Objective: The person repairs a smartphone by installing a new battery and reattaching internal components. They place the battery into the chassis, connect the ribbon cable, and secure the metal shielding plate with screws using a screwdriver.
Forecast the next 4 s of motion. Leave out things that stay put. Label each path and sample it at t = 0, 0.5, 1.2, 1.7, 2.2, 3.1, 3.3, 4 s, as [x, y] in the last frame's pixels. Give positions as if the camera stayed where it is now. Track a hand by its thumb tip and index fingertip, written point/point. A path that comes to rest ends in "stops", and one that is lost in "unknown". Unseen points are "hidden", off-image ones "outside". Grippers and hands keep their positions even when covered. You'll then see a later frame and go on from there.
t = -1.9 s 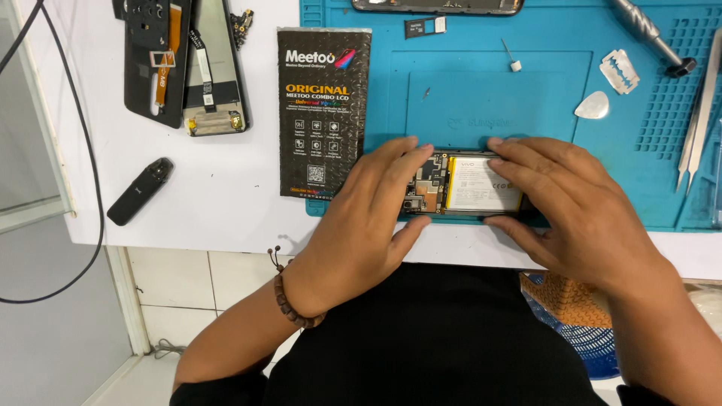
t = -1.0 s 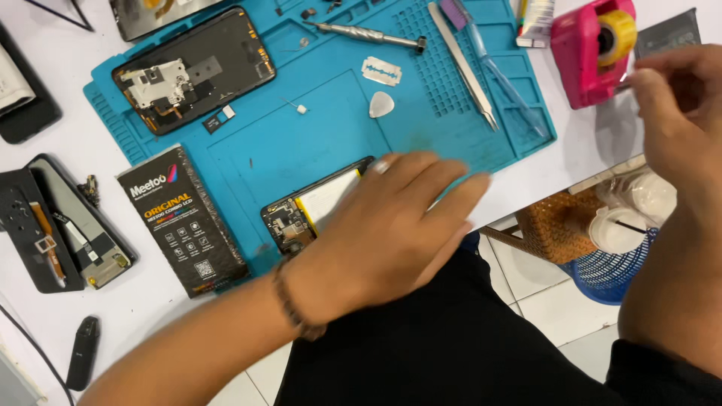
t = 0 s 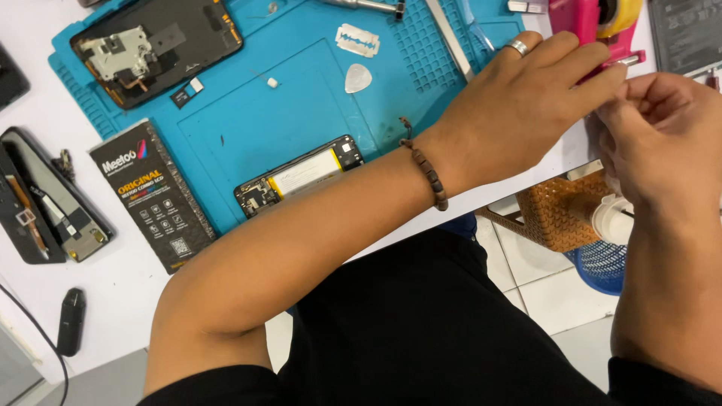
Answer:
strip of clear tape: [623, 79] [364, 178] [329, 187] [330, 188] [334, 193] [331, 190] [331, 188] [333, 184]
left hand: [558, 94]/[604, 90] [319, 190]/[322, 162] [307, 213]/[309, 226] [311, 227]/[306, 207] [320, 226]/[324, 208] [332, 229]/[333, 203] [335, 229]/[333, 203] [333, 216]/[330, 203]
right hand: [603, 86]/[606, 108] [424, 174]/[406, 169] [358, 167]/[345, 141] [352, 170]/[358, 173] [349, 181]/[355, 183] [344, 179]/[350, 181] [343, 178]/[348, 180] [341, 176]/[356, 169]

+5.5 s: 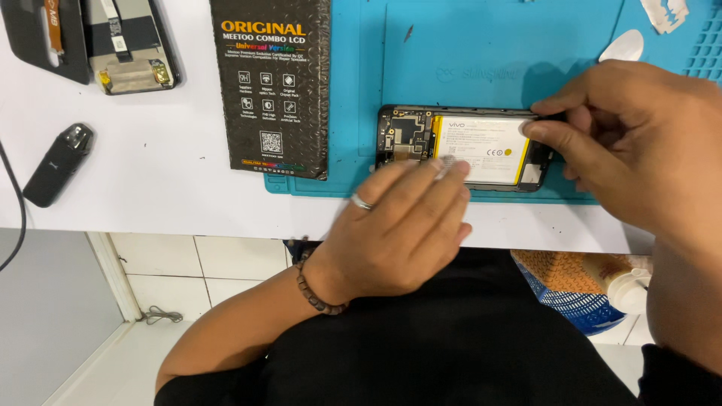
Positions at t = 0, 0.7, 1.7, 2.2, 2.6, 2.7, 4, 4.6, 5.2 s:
metal shielding plate: hidden hidden outside outside outside outside [396, 153] [391, 154] [386, 151]
left hand: [471, 226]/[461, 190] [447, 199]/[429, 155] [425, 207]/[419, 164] [381, 210]/[382, 166] [391, 203]/[392, 164] [388, 201]/[389, 162] [348, 186]/[353, 181] [350, 183]/[362, 189] [353, 183]/[362, 188]
right hand: [534, 125]/[541, 116] [525, 134]/[541, 111] [594, 72]/[604, 26] unknown

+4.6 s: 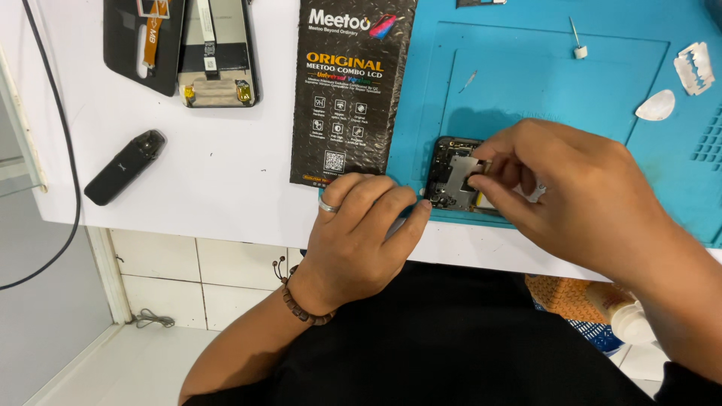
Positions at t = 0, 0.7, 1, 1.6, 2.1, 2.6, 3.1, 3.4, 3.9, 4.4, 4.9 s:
metal shielding plate: [457, 180] [457, 178] [454, 176] [454, 176] [452, 173] [460, 169] [462, 164] [464, 165] [461, 165] [458, 167] [457, 172]
left hand: [416, 204]/[425, 210] [417, 204]/[424, 209] [419, 203]/[423, 208] [439, 215]/[432, 194] [440, 204]/[430, 196] [450, 202]/[443, 194] [445, 225]/[437, 206] [450, 223]/[436, 212] [446, 227]/[439, 209] [445, 232]/[434, 210] [444, 231]/[432, 209]
right hand: [479, 182]/[490, 163] [469, 178]/[480, 148] [471, 180]/[478, 145] [475, 180]/[479, 146] [468, 175]/[475, 141] [466, 192]/[477, 161] [474, 198]/[462, 196] [474, 205]/[475, 179] [458, 190]/[484, 148] [454, 201]/[491, 145] [462, 183]/[497, 143]

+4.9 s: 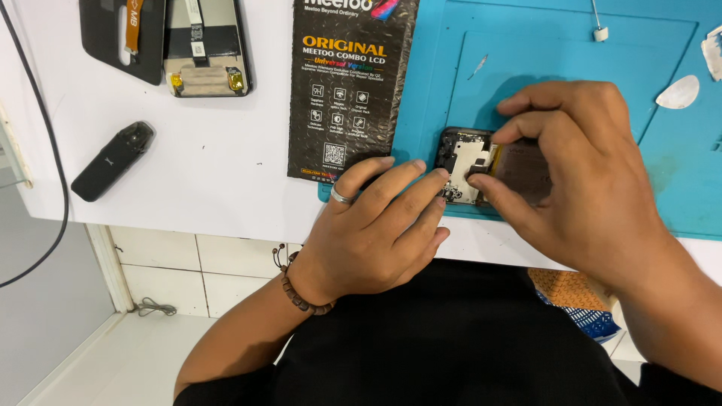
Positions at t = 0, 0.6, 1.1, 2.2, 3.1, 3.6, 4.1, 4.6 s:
left hand: [449, 229]/[437, 205] [440, 200]/[438, 207] [445, 193]/[440, 206] [448, 197]/[443, 202] [460, 203]/[453, 181] [464, 209]/[456, 182] [465, 228]/[459, 190] [435, 186]/[429, 155]
right hand: [468, 176]/[507, 135] [467, 178]/[507, 134] [464, 179]/[507, 136] [458, 196]/[489, 152] [460, 196]/[477, 154] [461, 210]/[469, 167] [470, 228]/[481, 173] [651, 95]/[695, 64]

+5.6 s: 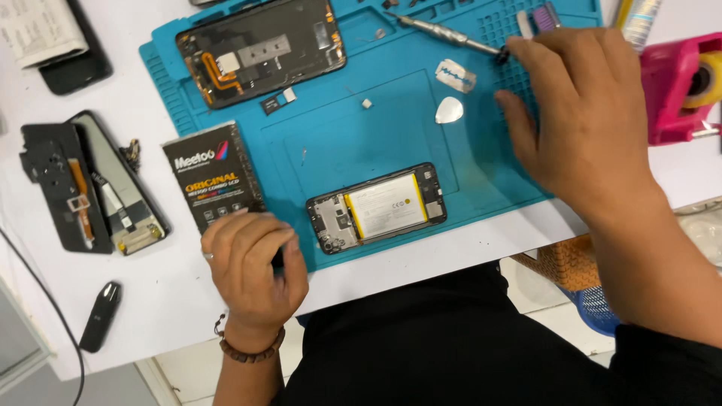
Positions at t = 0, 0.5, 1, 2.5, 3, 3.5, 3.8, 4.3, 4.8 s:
silver screwdriver: [449, 36] [518, 28] [392, 100] [441, 95] [371, 91] [452, 40] [500, 39] [420, 105] [398, 113]
black phone back cover: [262, 50] [262, 50] [262, 50] hidden [246, 98] [352, 134] stops
SIM eject pin with white tip: [364, 101] [364, 101] [364, 101] [364, 101] [364, 101] [429, 54] [404, 74] stops
left hand: [287, 237]/[289, 235] [276, 246]/[279, 237] [258, 241]/[265, 238] unknown
right hand: [506, 88]/[518, 41] [562, 36]/[566, 28] [398, 88]/[420, 72] [430, 80]/[443, 35] [374, 105]/[397, 93] [443, 62]/[483, 54] [486, 34]/[463, 35] [426, 77]/[437, 56] [405, 85]/[417, 68]

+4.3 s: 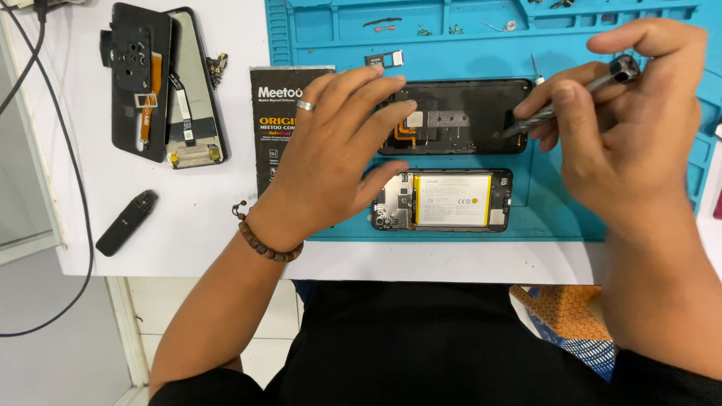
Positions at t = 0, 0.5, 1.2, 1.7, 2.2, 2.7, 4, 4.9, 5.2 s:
silver screwdriver: [566, 103] [534, 105] [542, 106] [532, 112] [545, 110] [507, 113] [515, 115] [519, 116] [512, 120]
tiny screws: [465, 145] [465, 145] [442, 139] [460, 136] [476, 144] [452, 151] [437, 147] stops
left hand: [410, 161]/[411, 110] [405, 153]/[405, 110] [453, 157]/[441, 131] [451, 127]/[453, 129] [423, 122]/[431, 103] [415, 151]/[432, 118] [426, 144]/[429, 149] [427, 149]/[426, 149] [423, 148]/[422, 159]
right hand: [572, 78]/[602, 58] [540, 80]/[568, 65] [567, 73]/[591, 62] [549, 85]/[571, 80] [559, 80]/[577, 66] [507, 81]/[533, 67] [509, 104]/[550, 83] [513, 105]/[556, 87] [509, 107]/[551, 90]

